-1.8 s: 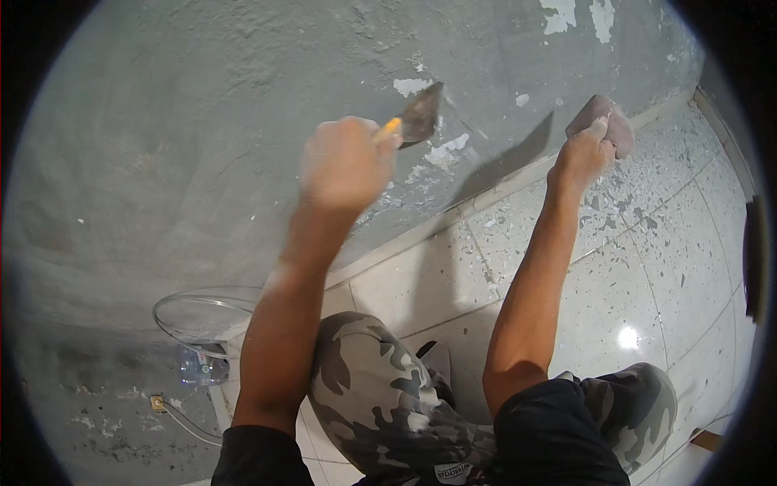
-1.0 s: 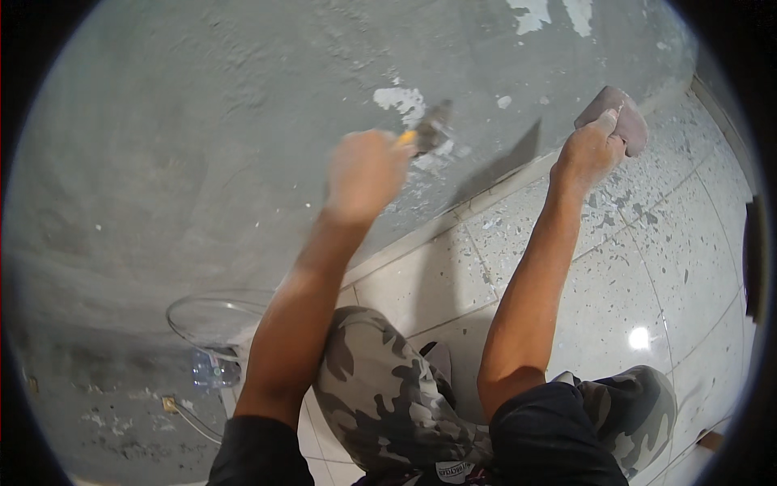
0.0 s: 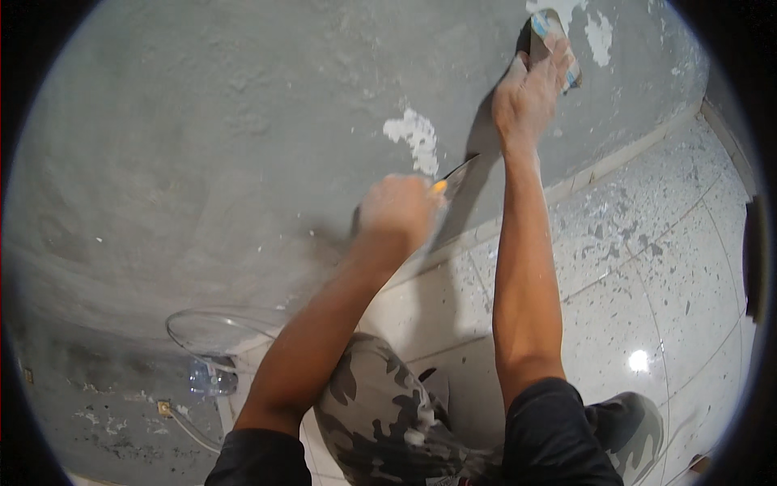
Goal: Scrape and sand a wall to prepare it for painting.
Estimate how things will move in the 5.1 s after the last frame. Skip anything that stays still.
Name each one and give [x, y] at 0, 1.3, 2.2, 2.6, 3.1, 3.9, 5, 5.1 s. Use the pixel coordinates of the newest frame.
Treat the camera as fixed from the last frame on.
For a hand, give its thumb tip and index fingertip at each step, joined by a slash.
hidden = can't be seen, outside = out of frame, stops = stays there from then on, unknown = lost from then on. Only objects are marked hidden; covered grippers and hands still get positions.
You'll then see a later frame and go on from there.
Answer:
metal paint scraper with yellow handle: [447, 180] [308, 175] [369, 126] [316, 163] [311, 149] [405, 54] [311, 38] [357, 35]
folded sheet of sandpaper: [552, 46] [577, 136] [643, 156] [625, 140] [648, 160] [631, 139] [663, 161] [661, 162]
left hand: [434, 193]/[413, 196] [302, 195]/[299, 209] [364, 152]/[359, 167] [312, 181]/[315, 202] [308, 168]/[313, 188] [397, 67]/[373, 97] [277, 43]/[249, 48] [327, 40]/[300, 44]
right hand: [524, 55]/[559, 37] [584, 140]/[564, 131] [652, 156]/[629, 149] [630, 145]/[608, 142] [656, 162]/[638, 160] [636, 141]/[608, 143] [665, 162]/[639, 164] [664, 164]/[638, 165]

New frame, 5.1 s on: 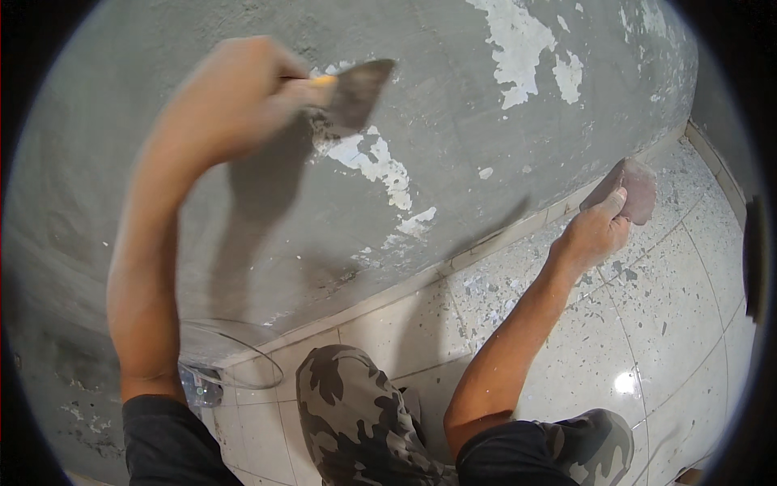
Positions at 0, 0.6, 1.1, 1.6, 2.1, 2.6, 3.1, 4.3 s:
metal paint scraper with yellow handle: [339, 90] [337, 87] [381, 95] [366, 100] [366, 121] [360, 124] [399, 196] [353, 163]
folded sheet of sandpaper: [623, 190] [611, 179] [607, 170] [612, 171] [600, 172] [597, 174] [550, 79] [419, 60]
left hand: [313, 96]/[293, 95] [310, 74]/[294, 67] [363, 85]/[347, 82] [349, 94]/[334, 88] [350, 118]/[332, 112] [355, 127]/[337, 121] [390, 205]/[374, 199] [330, 185]/[320, 174]
right hand: [624, 191]/[602, 194] [606, 180]/[590, 185] [608, 172]/[579, 183] [607, 174]/[591, 176] [611, 179]/[596, 167] [611, 179]/[597, 166] [511, 91]/[510, 95] [402, 99]/[401, 52]

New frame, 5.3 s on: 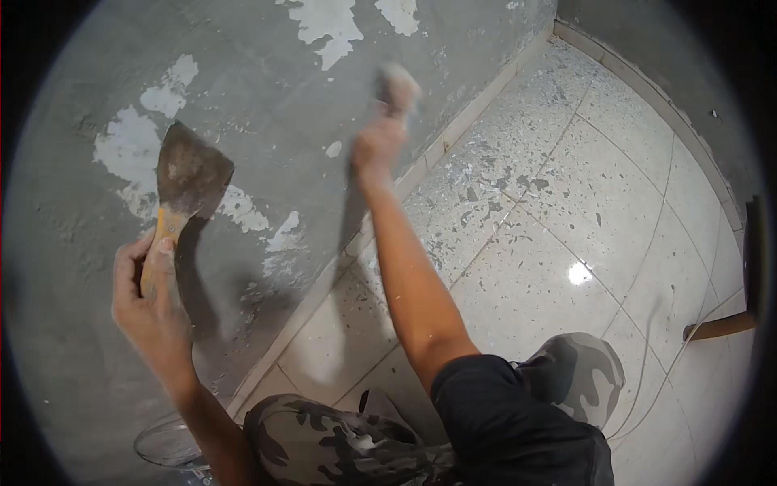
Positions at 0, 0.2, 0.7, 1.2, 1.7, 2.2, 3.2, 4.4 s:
metal paint scraper with yellow handle: [178, 205] [185, 204] [116, 200] [64, 145] [119, 186] [197, 204] [264, 223] [252, 233]
folded sheet of sandpaper: [397, 92] [412, 68] [409, 132] [416, 116] [405, 86] [364, 94] [377, 99] [384, 121]
left hand: [157, 239]/[152, 234] [156, 241]/[151, 233] [71, 237]/[57, 234] unknown
right hand: [361, 104]/[371, 75] [377, 83]/[384, 66] [404, 135]/[405, 129] [420, 118]/[403, 134] [391, 94]/[391, 87] [347, 105]/[361, 79] [363, 104]/[372, 90] [373, 129]/[376, 124]

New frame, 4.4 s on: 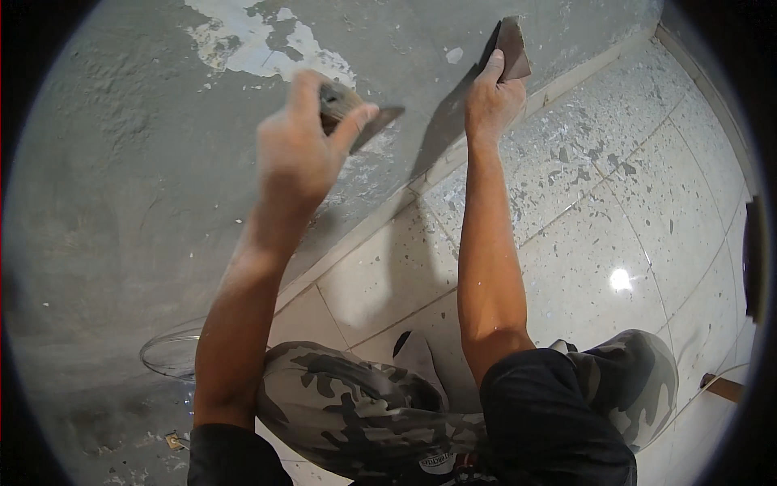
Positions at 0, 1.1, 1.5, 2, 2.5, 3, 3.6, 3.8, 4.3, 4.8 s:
metal paint scraper with yellow handle: [352, 115] [312, 37] [322, 45] [312, 232] [390, 187] [341, 217] [368, 182] [308, 234] [315, 233] [324, 227]
folded sheet of sandpaper: [509, 51] [409, 96] [467, 123] [494, 102] [513, 93] [539, 103] [556, 89] [583, 105] [589, 116] [585, 114]
left hand: [384, 114]/[346, 97] [293, 28]/[233, 18] [306, 44]/[244, 29] [297, 255]/[288, 245] [372, 226]/[361, 220] [333, 248]/[323, 244] [357, 222]/[348, 217] [314, 256]/[307, 250] [323, 259]/[312, 254] [331, 247]/[322, 242]
right hand: [498, 55]/[497, 52] [405, 123]/[425, 89] [449, 129]/[469, 120] [490, 99]/[491, 108] [509, 90]/[505, 87] [538, 99]/[537, 91] [553, 89]/[554, 82] [579, 98]/[576, 90] [587, 112]/[590, 108] [589, 114]/[591, 105]

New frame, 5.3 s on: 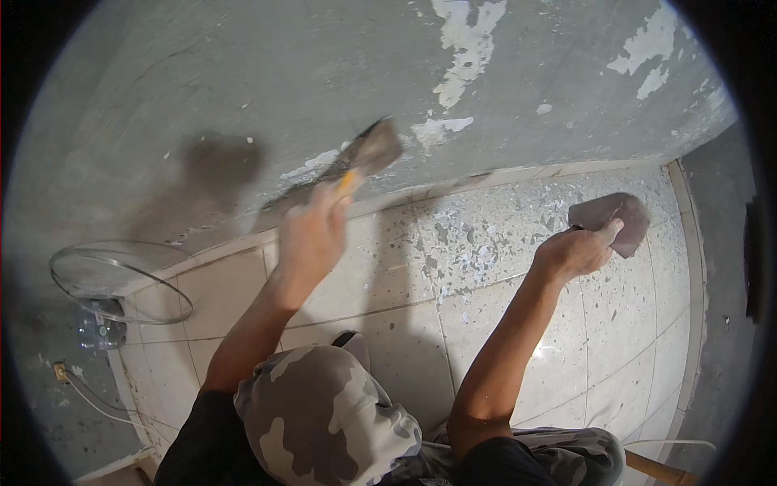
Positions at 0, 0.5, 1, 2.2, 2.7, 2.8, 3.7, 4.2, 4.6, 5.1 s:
metal paint scraper with yellow handle: [358, 170] [383, 181] [389, 182] [391, 145] hidden hidden outside outside outside outside
folded sheet of sandpaper: [612, 220] [609, 221] [591, 197] [589, 204] [473, 36] [566, 102] [582, 105] [588, 163] [579, 146] [614, 174]
left hand: [355, 197]/[347, 185] [377, 211]/[365, 203] [389, 208]/[380, 203] [387, 170]/[386, 174] unknown
right hand: [618, 221]/[607, 214] [619, 223]/[609, 213] [600, 201]/[593, 188] [592, 199]/[582, 193] [470, 66]/[501, 11] [517, 94]/[555, 71] [577, 105]/[566, 98] [586, 155]/[564, 152] [591, 150]/[574, 139] [633, 188]/[610, 172]

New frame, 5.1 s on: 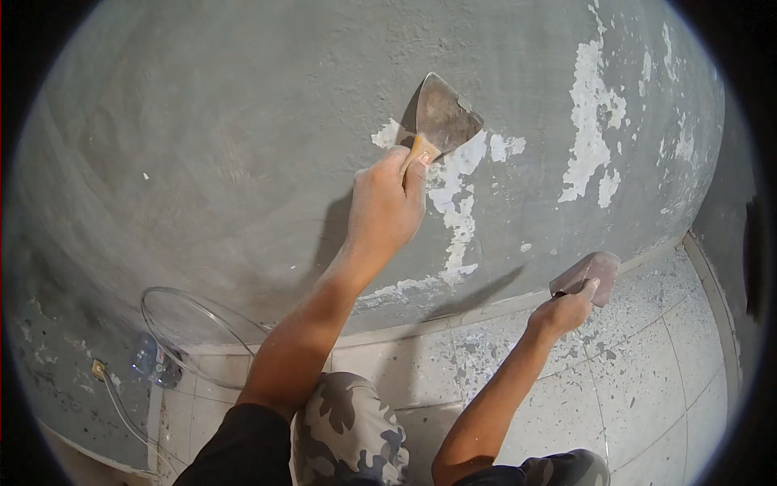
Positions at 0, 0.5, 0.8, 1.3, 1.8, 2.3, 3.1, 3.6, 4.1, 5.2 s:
metal paint scraper with yellow handle: [429, 142] [391, 176] [445, 109] [440, 115] [477, 99] [395, 79] [416, 54] [430, 63] [451, 78] [448, 297]
folded sheet of sandpaper: [589, 277] [608, 290] [607, 288] [619, 298] [613, 296] [605, 301] [612, 294] [615, 303] [607, 299] [482, 113]
left hand: [417, 164]/[408, 176] [384, 189]/[379, 203] [441, 123]/[427, 139] [422, 133]/[408, 147] [463, 107]/[435, 118] [381, 75]/[362, 71] [421, 57]/[398, 47] [426, 68]/[404, 55] [447, 83]/[430, 70] [441, 298]/[434, 293]
right hand: [600, 282]/[590, 276] [617, 294]/[607, 287] [615, 291]/[604, 283] [630, 303]/[616, 294] [625, 299]/[612, 293] [615, 303]/[603, 297] [624, 297]/[609, 290] [628, 303]/[614, 298] [621, 300]/[607, 296] [460, 138]/[481, 94]

